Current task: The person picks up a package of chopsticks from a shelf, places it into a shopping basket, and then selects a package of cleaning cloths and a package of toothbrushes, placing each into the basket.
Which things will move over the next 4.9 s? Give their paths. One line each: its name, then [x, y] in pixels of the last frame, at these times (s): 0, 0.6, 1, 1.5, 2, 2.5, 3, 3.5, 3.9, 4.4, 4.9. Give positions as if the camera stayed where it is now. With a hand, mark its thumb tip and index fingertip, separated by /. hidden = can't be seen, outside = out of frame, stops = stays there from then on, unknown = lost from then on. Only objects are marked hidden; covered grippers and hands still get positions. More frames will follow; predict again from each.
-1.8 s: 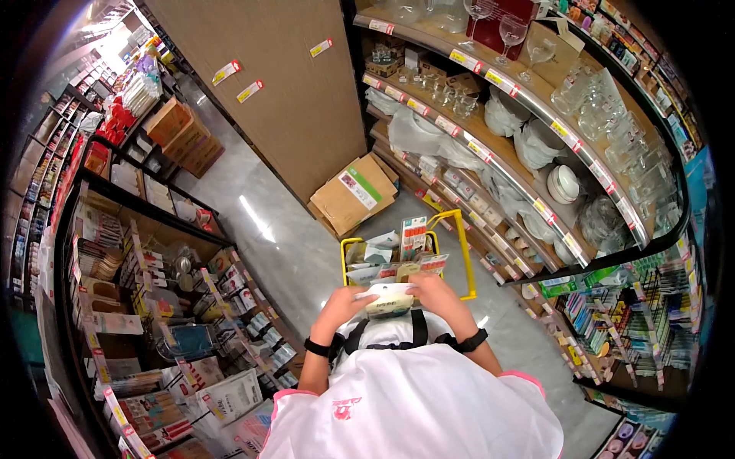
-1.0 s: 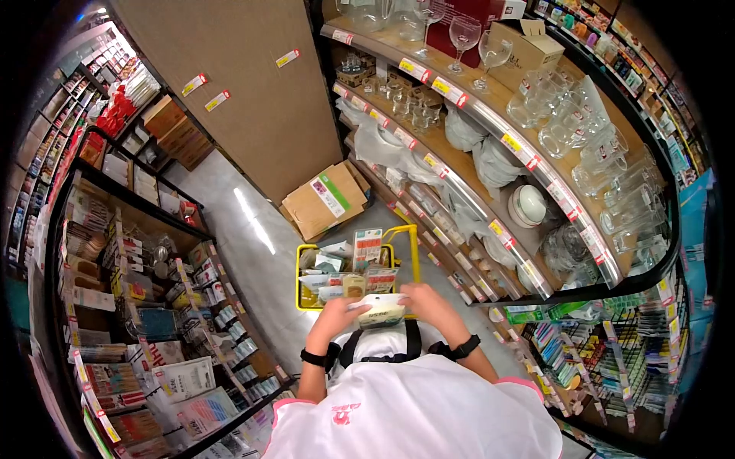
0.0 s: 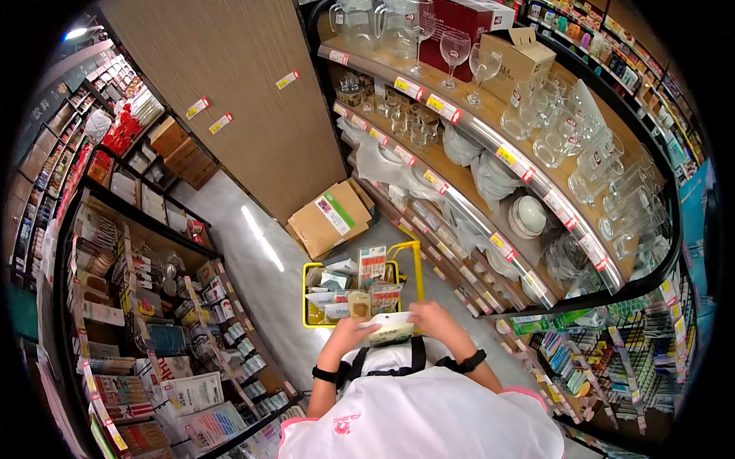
small white and pale green package: [389, 327] [388, 325] [387, 326] [384, 326] [362, 325] [343, 348] [321, 314] [314, 313] [308, 307] stops
left hand: [377, 327]/[370, 322] [377, 323]/[372, 316] [376, 325]/[371, 319] [372, 323]/[367, 317] [350, 323]/[346, 317] [329, 347]/[329, 348] [303, 310]/[304, 310] [304, 323]/[304, 323] [293, 364]/[296, 367] [333, 397]/[336, 400] [356, 415]/[358, 414]
right hand: [411, 318]/[415, 315] [406, 316]/[411, 312] [404, 319]/[411, 314] [402, 318]/[406, 314] [378, 317]/[381, 313] [356, 339]/[359, 336] [330, 312]/[335, 312] [324, 314]/[328, 316] [335, 317]/[338, 310] [422, 327]/[423, 326] [425, 319]/[430, 321]

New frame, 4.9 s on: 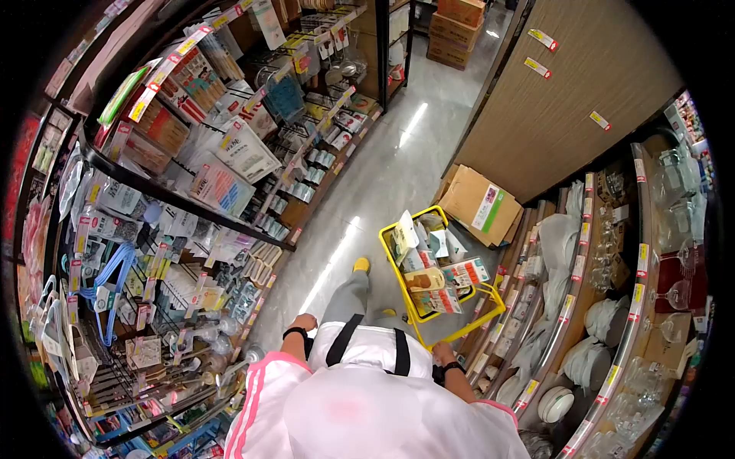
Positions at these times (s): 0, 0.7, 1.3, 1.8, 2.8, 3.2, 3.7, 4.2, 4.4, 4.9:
pink and blue striped cleaning cloth package: [222, 189] [222, 189] [222, 189] [222, 189] hidden hidden [232, 187] [242, 185] stops
left hand: [315, 325]/[316, 327] [317, 326]/[317, 327] [262, 248]/[265, 247] [253, 220]/[260, 219] [225, 196]/[221, 199] [216, 205]/[197, 201] [212, 198]/[197, 200] [217, 196]/[214, 199] stops
right hand: [433, 346]/[433, 350] [426, 322]/[428, 322] [372, 251]/[376, 251] [350, 236]/[352, 240] [238, 167]/[233, 159] [225, 170]/[226, 168] [226, 165]/[223, 166] [228, 158]/[229, 161] [230, 160]/[231, 162] [234, 162]/[237, 168]

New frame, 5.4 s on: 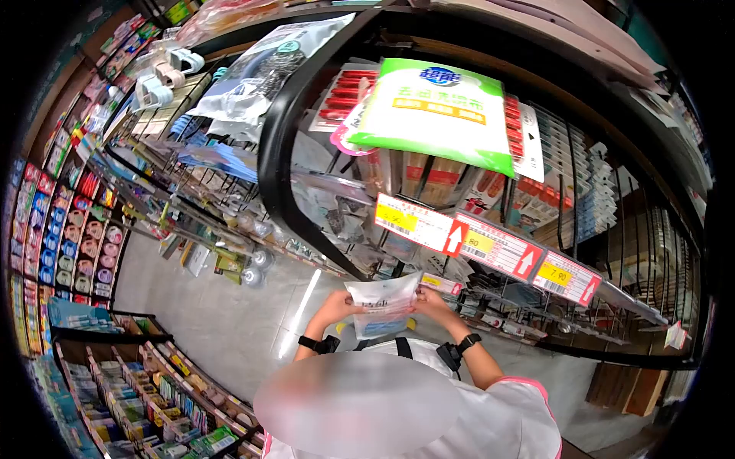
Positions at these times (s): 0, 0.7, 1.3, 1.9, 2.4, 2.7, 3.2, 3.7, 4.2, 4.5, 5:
pink and blue striped cleaning cloth package: [382, 305] [347, 330] [251, 337] [184, 328] [167, 299] [165, 283] [166, 271] [158, 264] [156, 282] [140, 295] [114, 336]
left hand: [364, 310]/[361, 302] [336, 322]/[338, 315] [264, 331]/[268, 325] [213, 329]/[215, 323] [200, 312]/[202, 306] [196, 302]/[198, 297] [194, 296]/[195, 293] [190, 291]/[189, 288] [190, 307]/[190, 305] [176, 318]/[176, 316] [150, 354]/[147, 350]
right hand: [412, 300]/[407, 293] [383, 333]/[383, 322] [310, 343]/[313, 333] [254, 331]/[256, 324] [232, 303]/[233, 296] [226, 285]/[228, 279] [221, 273]/[219, 267] [212, 262]/[209, 260] [210, 275]/[207, 273] [190, 285]/[188, 284] [154, 323]/[153, 323]

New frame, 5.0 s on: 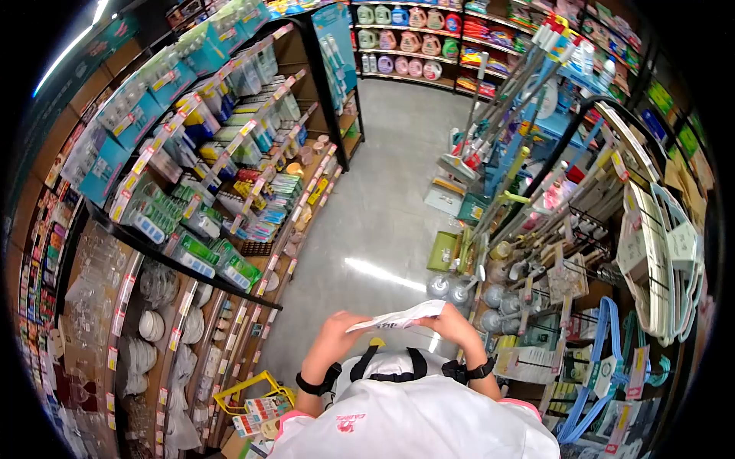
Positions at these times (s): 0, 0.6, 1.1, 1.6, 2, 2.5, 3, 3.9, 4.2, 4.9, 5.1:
pink and blue striped cleaning cloth package: [396, 319] [348, 297] [322, 271] [288, 240] [279, 259] [253, 328] [263, 396] [247, 426] [257, 427] [270, 406] [268, 409]
left hand: [366, 330]/[370, 321] [313, 312]/[314, 298] [288, 284]/[284, 279] [317, 273]/[305, 279] [305, 287]/[292, 295] [278, 368]/[265, 373] [275, 423]/[268, 424] [244, 433]/[241, 438] [250, 435]/[251, 439] [263, 424]/[261, 428] [261, 430]/[262, 433]
right hand: [416, 325]/[413, 314] [361, 287]/[356, 278] [337, 256]/[325, 254] [304, 227]/[297, 232] [300, 244]/[291, 246] [269, 314]/[260, 317] [254, 383]/[248, 384] [213, 407]/[211, 410] [229, 409]/[226, 412] [248, 397]/[248, 398] [247, 400]/[248, 398]

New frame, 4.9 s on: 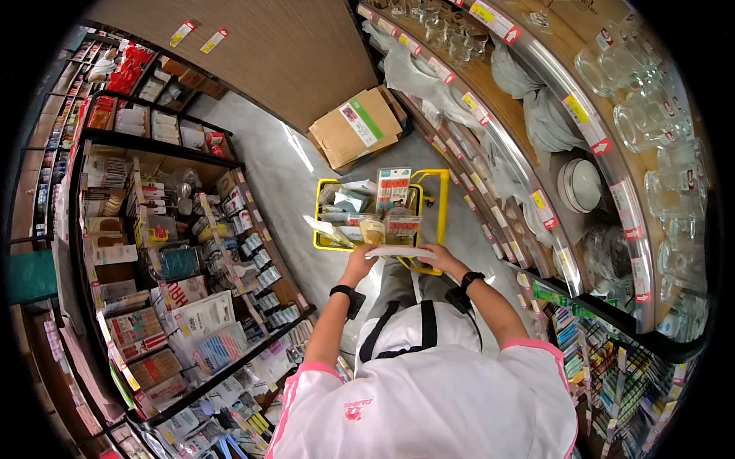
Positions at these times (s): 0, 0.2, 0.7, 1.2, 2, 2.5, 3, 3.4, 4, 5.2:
pink and blue striped cleaning cloth package: [400, 252] [398, 243] [404, 236] stops
left hand: [377, 257]/[374, 246] [371, 246]/[368, 238] [354, 273]/[352, 270] [363, 313]/[362, 313] [372, 320]/[371, 321] [363, 324]/[362, 325] [356, 326]/[357, 327] [346, 339]/[347, 338] [303, 354]/[304, 352] [218, 345]/[213, 344]
right hand: [419, 258]/[419, 248] [418, 245]/[421, 239] [441, 235]/[451, 227] [475, 274]/[479, 270] [489, 306]/[492, 304] [476, 296]/[479, 296] [465, 297]/[469, 296] [449, 289]/[453, 288] [333, 289]/[336, 285] [211, 305]/[206, 301]

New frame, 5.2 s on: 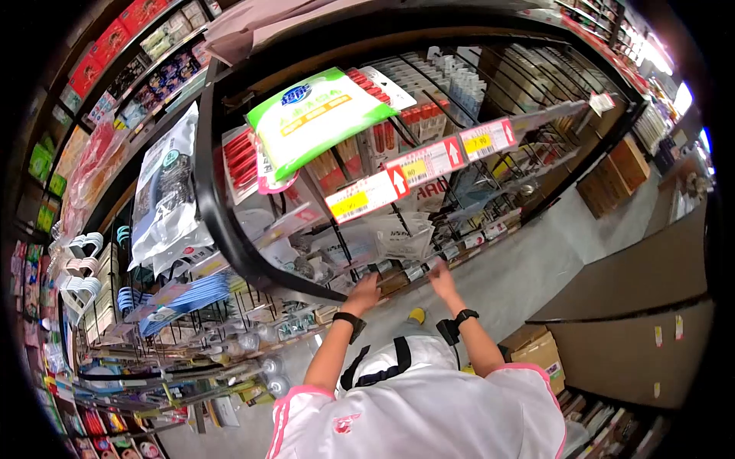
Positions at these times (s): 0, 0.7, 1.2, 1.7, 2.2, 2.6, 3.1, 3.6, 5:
white cleaning cloth package: [404, 236] [413, 252] [418, 268] [425, 284] [414, 292] [418, 324] [411, 389] [407, 408] outside
left hand: [378, 291]/[376, 275] [384, 263]/[365, 242] [402, 281]/[399, 270] [404, 303]/[399, 297] [390, 310]/[386, 302] [390, 333]/[389, 326] [385, 390]/[379, 380] [379, 416]/[373, 406] outside
right hand: [428, 273]/[432, 262] [427, 240]/[426, 243] [436, 254]/[438, 259] [447, 280]/[446, 278] [437, 290]/[442, 287] [437, 333]/[442, 327] [427, 403]/[432, 397] [411, 423]/[418, 411] outside

